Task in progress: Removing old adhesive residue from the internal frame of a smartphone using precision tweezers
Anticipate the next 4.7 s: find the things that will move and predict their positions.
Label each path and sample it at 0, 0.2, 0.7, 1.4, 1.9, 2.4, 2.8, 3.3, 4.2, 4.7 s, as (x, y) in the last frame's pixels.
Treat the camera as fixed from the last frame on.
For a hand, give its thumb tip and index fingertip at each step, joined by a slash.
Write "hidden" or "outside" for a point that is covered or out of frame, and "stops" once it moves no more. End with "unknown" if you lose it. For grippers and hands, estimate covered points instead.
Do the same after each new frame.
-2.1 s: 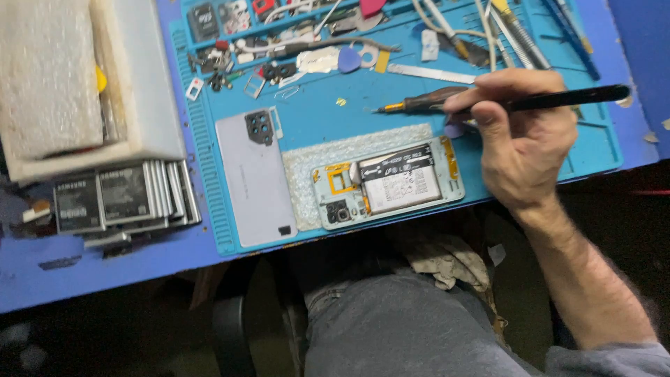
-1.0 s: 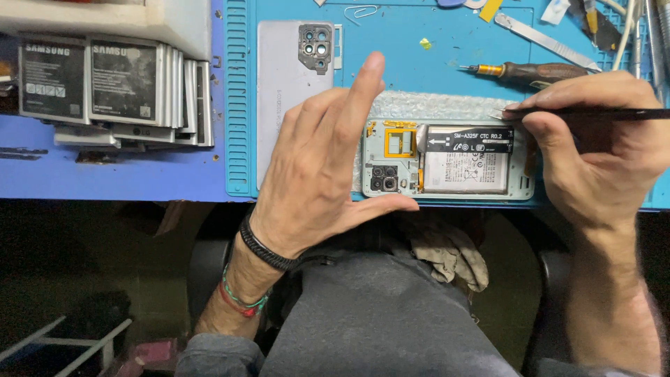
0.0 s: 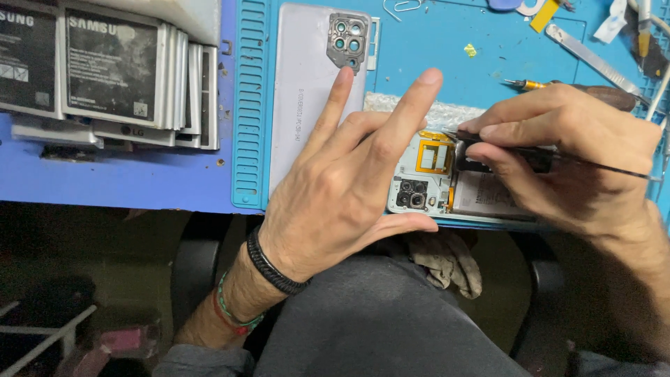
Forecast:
black precision tweezers: (550, 155) (558, 148) (558, 148) (563, 145) (547, 140) (530, 148) (574, 142) (579, 138) (552, 142) (568, 137)
right hand: (477, 148)/(493, 139) (487, 148)/(510, 140) (485, 146)/(508, 139) (480, 145)/(499, 136) (464, 140)/(481, 132) (456, 143)/(467, 133) (491, 145)/(503, 135) (488, 139)/(498, 135) (471, 142)/(481, 133) (471, 142)/(485, 132)

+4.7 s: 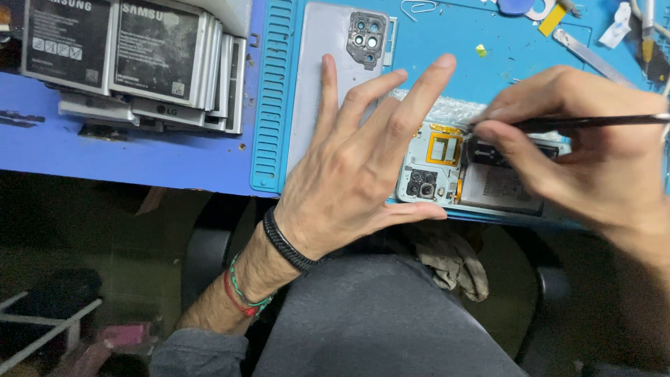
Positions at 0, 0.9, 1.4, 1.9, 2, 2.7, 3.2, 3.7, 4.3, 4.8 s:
black precision tweezers: (571, 124) (620, 142) (659, 143) (654, 145) outside outside (541, 120) (509, 136) (505, 146) (502, 144)
left hand: (443, 229)/(434, 81) (458, 221)/(440, 83) (463, 218)/(445, 74) (469, 214)/(452, 71) (468, 213)/(454, 72) (469, 214)/(453, 74) (464, 222)/(434, 68) (440, 236)/(429, 63) (445, 239)/(412, 63) (445, 242)/(405, 57)
right hand: (479, 129)/(493, 119) (533, 142)/(552, 130) (573, 145)/(594, 134) (574, 144)/(590, 138) (603, 144)/(613, 139) (609, 142)/(621, 139) (467, 127)/(475, 119) (441, 128)/(445, 126) (440, 131)/(444, 125) (437, 133)/(447, 126)

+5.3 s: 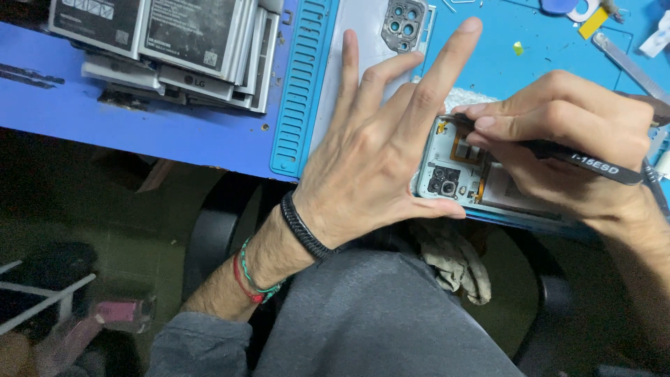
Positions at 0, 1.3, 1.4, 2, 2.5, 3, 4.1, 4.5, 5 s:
black precision tweezers: (542, 148) (542, 156) (539, 164) (542, 170) (543, 168) (539, 180) (531, 194) (538, 180) (531, 192)
left hand: (466, 244)/(457, 53) (459, 239)/(464, 56) (460, 240)/(464, 56) (459, 239)/(465, 56) (459, 240)/(465, 58) (458, 237)/(464, 61) (473, 238)/(461, 61) (460, 236)/(464, 62) (478, 226)/(466, 61)
right hand: (478, 130)/(485, 125) (481, 144)/(475, 139) (480, 156)/(471, 148) (478, 173)/(470, 154) (482, 176)/(471, 152) (475, 187)/(467, 163) (473, 194)/(459, 176) (472, 188)/(461, 170) (466, 200)/(453, 183)

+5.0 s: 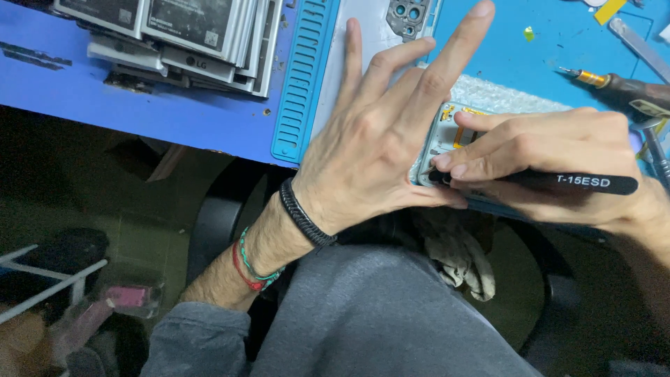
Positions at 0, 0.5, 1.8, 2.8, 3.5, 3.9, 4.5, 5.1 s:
black precision tweezers: (534, 178) (532, 187) (544, 200) (532, 224) (540, 224) (571, 229) (585, 232) (610, 236)
left hand: (481, 218)/(470, 43) (486, 191)/(471, 42) (473, 206)/(479, 71) (478, 210)/(487, 63) (467, 213)/(490, 60) (462, 214)/(485, 63) (501, 214)/(506, 49) (500, 212)/(500, 49)
right hand: (466, 186)/(454, 169) (468, 200)/(455, 185) (472, 186)/(506, 178) (464, 212)/(488, 201) (479, 217)/(502, 203) (508, 222)/(527, 205) (526, 230)/(547, 215) (551, 237)/(573, 218)

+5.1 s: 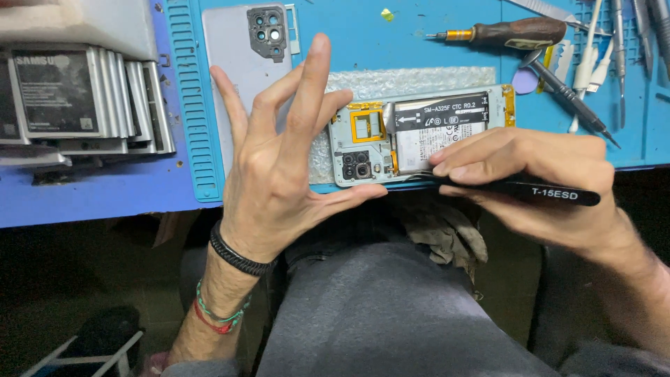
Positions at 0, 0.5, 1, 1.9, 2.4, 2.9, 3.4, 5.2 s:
black precision tweezers: (502, 186) (564, 171) (546, 174) (576, 170) (626, 168) (628, 166) (616, 169) hidden
right hand: (455, 203)/(466, 179) (499, 198)/(506, 171) (490, 193)/(498, 170) (516, 189)/(526, 169) (562, 184)/(567, 168) (560, 182)/(568, 166) (547, 182)/(558, 172) unknown

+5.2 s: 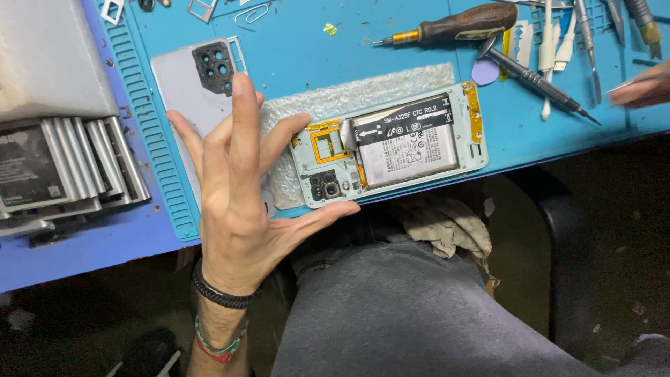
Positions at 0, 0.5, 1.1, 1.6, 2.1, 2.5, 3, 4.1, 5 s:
black precision tweezers: hidden (635, 115) (592, 99) (597, 83) (585, 53) (582, 54) (575, 51) (567, 50) (573, 42)
left hand: (362, 206)/(241, 98) (362, 200)/(246, 87) (361, 199)/(253, 87) (360, 202)/(256, 87) (357, 201)/(255, 87) (356, 203)/(259, 88) (354, 202)/(254, 86) (356, 202)/(259, 85) (358, 201)/(260, 88)

